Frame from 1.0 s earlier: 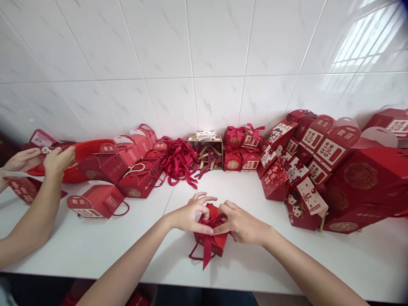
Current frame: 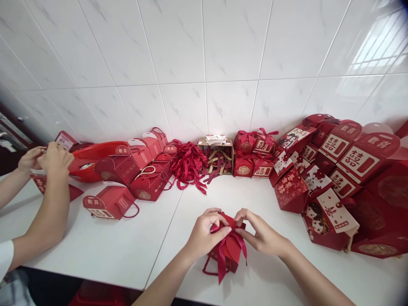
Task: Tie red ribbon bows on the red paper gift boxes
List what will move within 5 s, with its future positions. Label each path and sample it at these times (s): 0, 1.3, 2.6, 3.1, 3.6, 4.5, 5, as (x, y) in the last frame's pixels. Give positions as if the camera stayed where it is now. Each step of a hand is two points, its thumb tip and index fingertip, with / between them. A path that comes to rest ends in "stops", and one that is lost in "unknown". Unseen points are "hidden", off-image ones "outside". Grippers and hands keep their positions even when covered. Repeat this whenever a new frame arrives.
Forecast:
red gift box with tied bow: (226, 245) (226, 243) (224, 241) (231, 209) (243, 144) (244, 149) (244, 149)
red satin ribbon: hidden hidden hidden hidden hidden (199, 186) (221, 195)
left hand: (228, 227)/(221, 235) (231, 232)/(230, 233) (224, 226)/(222, 231) (210, 218)/(203, 204) (212, 249)/(209, 239) (215, 251)/(217, 256) (155, 199)/(142, 195)
right hand: (239, 228)/(234, 224) (236, 226)/(235, 225) (245, 228)/(239, 221) (245, 224)/(248, 197) (241, 151)/(260, 143) (202, 184)/(202, 183) unknown

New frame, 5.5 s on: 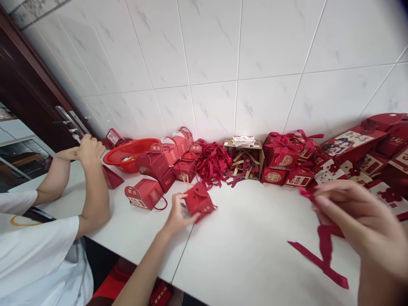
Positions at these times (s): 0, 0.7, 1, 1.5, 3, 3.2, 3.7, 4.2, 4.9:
red gift box with cord handle: (199, 201) (242, 242) (244, 242) (243, 243) stops
red satin ribbon: (325, 242) (281, 260) (282, 262) (283, 263) (267, 261) (271, 255) (253, 236) (254, 236) (258, 238)
left hand: (196, 213)/(187, 196) (237, 253)/(237, 226) (237, 243)/(241, 228) (237, 231)/(241, 234) (231, 248)/(224, 235) (226, 239)/(218, 231) (219, 237)/(212, 228) (221, 236)/(216, 228) (219, 219)/(226, 233)
right hand: (302, 202)/(300, 195) (251, 229)/(252, 227) (250, 228)/(250, 228) (251, 229)/(249, 230) (249, 221)/(242, 222) (264, 215)/(264, 227) (236, 231)/(239, 245) (234, 235)/(235, 246) (236, 235)/(235, 245)

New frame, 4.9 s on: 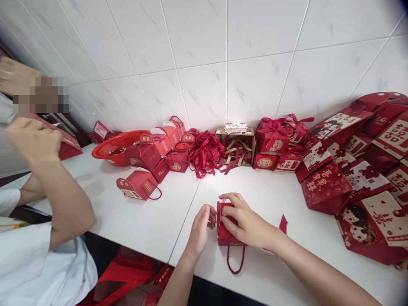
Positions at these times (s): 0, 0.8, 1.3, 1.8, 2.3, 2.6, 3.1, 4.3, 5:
red satin ribbon: (245, 220) (238, 218) (240, 219) (238, 218) (245, 221) (243, 220) (240, 217) (239, 218) (235, 217)
left hand: (209, 205)/(216, 217) (194, 218)/(192, 225) (222, 209)/(217, 212) (220, 212)/(213, 223) (217, 213)/(212, 224) (213, 216)/(214, 224) (204, 211)/(195, 223) (209, 235)/(212, 238) (201, 214)/(205, 208)
right hand: (225, 219)/(224, 227) (241, 205)/(237, 201) (248, 222)/(249, 212) (255, 221)/(257, 225) (256, 230)/(260, 228) (264, 229)/(265, 228) (272, 211)/(287, 229) (275, 229)/(273, 242) (277, 218)/(278, 216)

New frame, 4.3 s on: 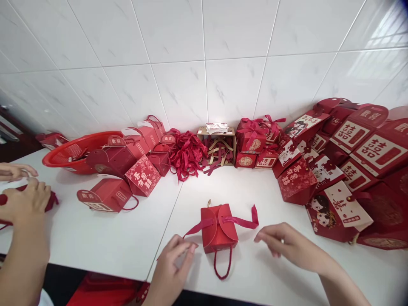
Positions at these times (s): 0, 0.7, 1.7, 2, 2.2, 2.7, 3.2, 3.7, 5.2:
red satin ribbon: (222, 220) (218, 220) (215, 205) (217, 208) (218, 209) (220, 204) (214, 199) (213, 197) (215, 224)
left hand: (192, 243)/(195, 245) (182, 221)/(187, 215) (190, 170)/(197, 164) (198, 171)/(204, 168) (198, 173)/(205, 169) (221, 199)/(205, 156) (206, 188)/(203, 165) (208, 194)/(197, 161) (206, 221)/(202, 215)
right hand: (256, 228)/(254, 241) (257, 216)/(259, 214) (240, 183)/(237, 188) (243, 182)/(241, 186) (246, 179)/(241, 182) (226, 208)/(215, 198) (232, 198)/(215, 202) (229, 202)/(212, 202) (223, 237)/(216, 212)

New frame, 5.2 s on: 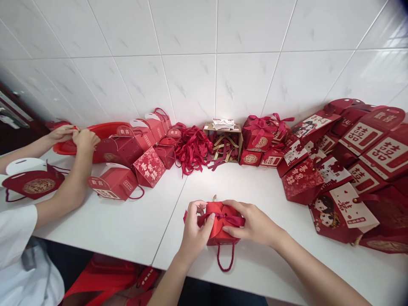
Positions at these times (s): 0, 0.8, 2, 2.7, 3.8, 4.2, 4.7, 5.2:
red satin ribbon: (220, 217) (222, 217) (220, 212) (219, 213) (221, 203) (223, 203) (222, 207) (220, 204)
left hand: (211, 214)/(207, 208) (212, 216)/(202, 222) (213, 214)/(214, 208) (202, 217)/(199, 218) (217, 208)/(217, 204) (217, 213)/(217, 213) (216, 213)/(216, 214) (216, 207)/(213, 204)
right hand: (227, 230)/(221, 206) (240, 213)/(246, 215) (224, 211)/(220, 213) (227, 208)/(225, 212) (224, 208)/(220, 220) (225, 207)/(234, 205) (224, 215)/(221, 215) (223, 210)/(218, 219)

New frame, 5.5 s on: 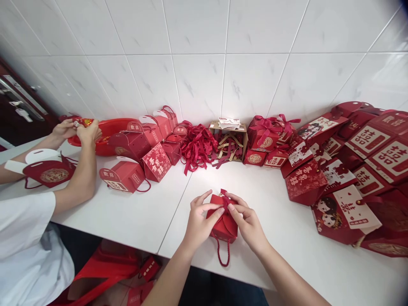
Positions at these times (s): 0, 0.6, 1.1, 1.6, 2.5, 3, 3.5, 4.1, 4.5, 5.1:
red satin ribbon: (225, 201) (227, 225) (226, 225) (222, 228) (224, 227) (222, 223) stops
left hand: (222, 209)/(223, 208) (217, 214)/(219, 216) (213, 214)/(212, 219) (211, 215)/(212, 212) (216, 202)/(209, 213) (220, 209)/(216, 212) (220, 213)/(217, 212) (223, 213)/(218, 215) (222, 215)/(218, 215) (222, 223)/(215, 216)
right hand: (230, 205)/(222, 213) (234, 235)/(229, 213) (233, 213)/(218, 216) (233, 222)/(211, 226) (231, 221)/(214, 228) (229, 208)/(228, 209) (239, 204)/(240, 209) (227, 208)/(233, 214) (230, 204)/(238, 211) (235, 209)/(239, 214)

